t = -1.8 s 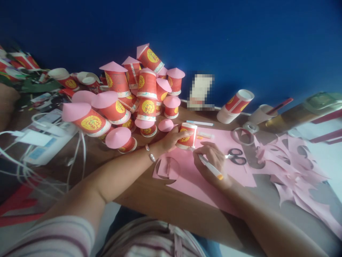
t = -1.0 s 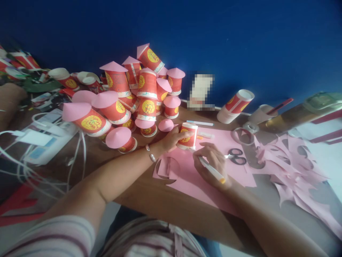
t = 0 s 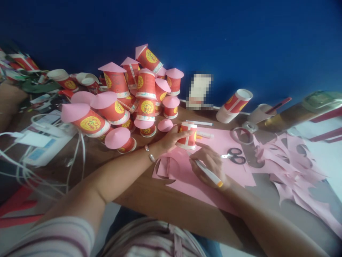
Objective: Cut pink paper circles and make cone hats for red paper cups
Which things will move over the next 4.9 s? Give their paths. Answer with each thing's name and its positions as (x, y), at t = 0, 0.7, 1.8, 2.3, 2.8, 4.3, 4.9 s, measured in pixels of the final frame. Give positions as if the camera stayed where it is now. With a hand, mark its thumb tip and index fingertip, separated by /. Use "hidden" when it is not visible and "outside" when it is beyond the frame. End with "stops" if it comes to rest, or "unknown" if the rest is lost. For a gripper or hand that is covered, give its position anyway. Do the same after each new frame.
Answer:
white pen with orange end: (209, 173) (211, 168) stops
right hand: (192, 159)/(190, 161) (195, 152)/(194, 156) stops

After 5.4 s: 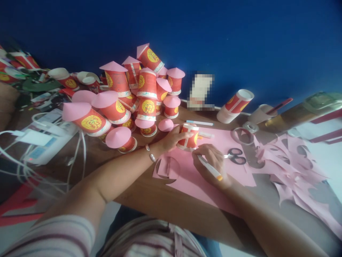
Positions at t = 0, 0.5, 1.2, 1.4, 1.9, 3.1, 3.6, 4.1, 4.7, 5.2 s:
left hand: (193, 135)/(191, 134) (194, 135)/(190, 136) (192, 134)/(194, 134) (193, 134)/(193, 134) (193, 134)/(194, 133) stops
right hand: (195, 152)/(194, 156) (194, 151)/(193, 154) (198, 151)/(195, 154) (198, 150)/(196, 155) (197, 151)/(195, 156) (198, 151)/(195, 156) (197, 152)/(194, 156) (195, 156)/(194, 161) (192, 159)/(190, 161) (195, 155)/(195, 157)

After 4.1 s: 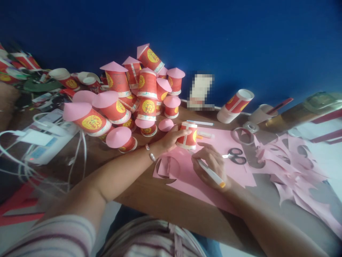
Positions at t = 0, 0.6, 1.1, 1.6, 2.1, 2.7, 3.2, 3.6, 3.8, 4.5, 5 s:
white pen with orange end: (212, 173) (208, 172) (213, 170) (212, 168) (212, 167) (214, 169) (211, 168) (212, 167) (212, 167) (212, 168) (209, 169)
right hand: (195, 156)/(194, 161) (192, 159)/(190, 161) (195, 155)/(195, 157) (196, 152)/(195, 156) (196, 152)/(195, 156) (197, 153)/(196, 157) (195, 153)/(194, 156) (198, 151)/(195, 154) (198, 151)/(195, 155) (196, 153)/(194, 157) (195, 153)/(193, 158)

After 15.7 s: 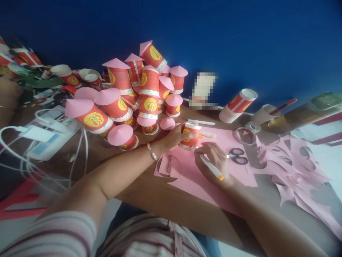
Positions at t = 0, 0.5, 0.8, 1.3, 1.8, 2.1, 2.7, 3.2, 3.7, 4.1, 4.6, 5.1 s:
white pen with orange end: (212, 167) (211, 166) (212, 165) (212, 166) (211, 166) (212, 166) (211, 167) (210, 167) (211, 169) (211, 171) (195, 172) (198, 161)
left hand: (198, 134)/(197, 130) (199, 135)/(199, 130) (198, 135)/(198, 129) (198, 134)/(198, 128) (197, 134)/(198, 129) (196, 133)/(197, 129) (196, 133)/(197, 128) (197, 134)/(197, 130) (197, 134)/(197, 129) (196, 133)/(197, 129) (191, 125)/(192, 127) (187, 123)/(192, 123)
right hand: (197, 152)/(195, 154) (197, 151)/(194, 153) (198, 150)/(196, 152) (199, 150)/(197, 154) (198, 150)/(197, 154) (199, 150)/(197, 155) (199, 151)/(197, 156) (199, 152)/(196, 157) (198, 152)/(196, 157) (196, 155)/(194, 159) (190, 165)/(182, 165) (196, 156)/(186, 153)

